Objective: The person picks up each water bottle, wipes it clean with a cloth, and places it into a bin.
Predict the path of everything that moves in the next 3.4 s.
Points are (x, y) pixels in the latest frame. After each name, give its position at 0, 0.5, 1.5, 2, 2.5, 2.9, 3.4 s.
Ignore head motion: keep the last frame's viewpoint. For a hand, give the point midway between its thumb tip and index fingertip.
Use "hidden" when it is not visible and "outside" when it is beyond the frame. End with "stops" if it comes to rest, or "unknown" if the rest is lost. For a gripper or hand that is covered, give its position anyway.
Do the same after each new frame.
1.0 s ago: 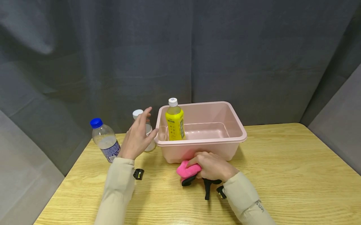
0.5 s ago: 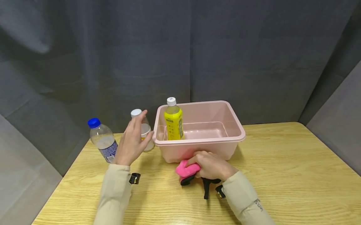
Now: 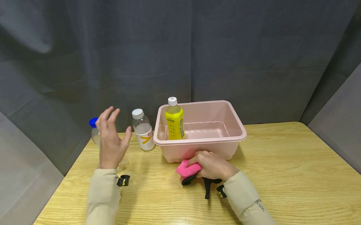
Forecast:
clear bottle with blue cap and purple label: (107, 144) (107, 144) (118, 147) (140, 156) (157, 166) stops
pink cloth with black trim: (191, 171) (190, 171) (190, 171) (190, 171) (190, 171) (190, 171) (183, 155)
left hand: (131, 118) (110, 121) (119, 131) (142, 140) (162, 150) (159, 149) (158, 150)
right hand: (197, 169) (197, 170) (197, 170) (197, 170) (197, 170) (196, 169) (190, 157)

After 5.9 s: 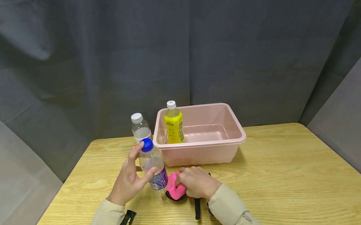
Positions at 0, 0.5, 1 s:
pink cloth with black trim: (177, 186) (177, 179) (175, 156)
right hand: (191, 186) (187, 177) (180, 155)

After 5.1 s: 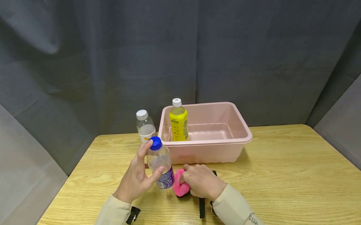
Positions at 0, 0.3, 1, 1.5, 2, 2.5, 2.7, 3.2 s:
pink cloth with black trim: (182, 184) (182, 181) (180, 150) (179, 155) (182, 183) (182, 182) (181, 176) (182, 150)
right hand: (193, 184) (193, 180) (186, 153) (185, 158) (192, 183) (193, 182) (190, 175) (187, 152)

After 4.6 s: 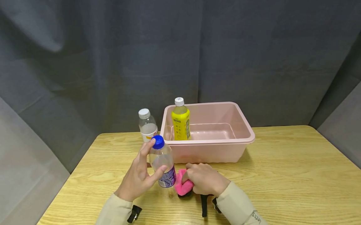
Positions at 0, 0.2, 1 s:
pink cloth with black trim: (184, 183) (184, 182) (182, 150)
right hand: (195, 183) (194, 181) (189, 152)

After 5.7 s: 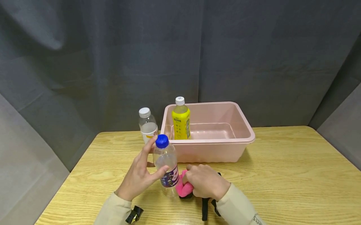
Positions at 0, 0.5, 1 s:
pink cloth with black trim: (185, 184) (185, 181) (187, 156)
right hand: (197, 186) (197, 180) (194, 155)

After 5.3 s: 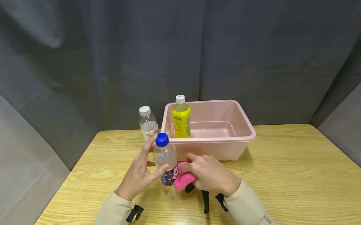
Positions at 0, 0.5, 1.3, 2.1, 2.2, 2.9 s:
pink cloth with black trim: (185, 177) (187, 152) (185, 152) (186, 182) (186, 178) (186, 149)
right hand: (194, 175) (193, 152) (192, 157) (197, 181) (196, 177) (193, 151)

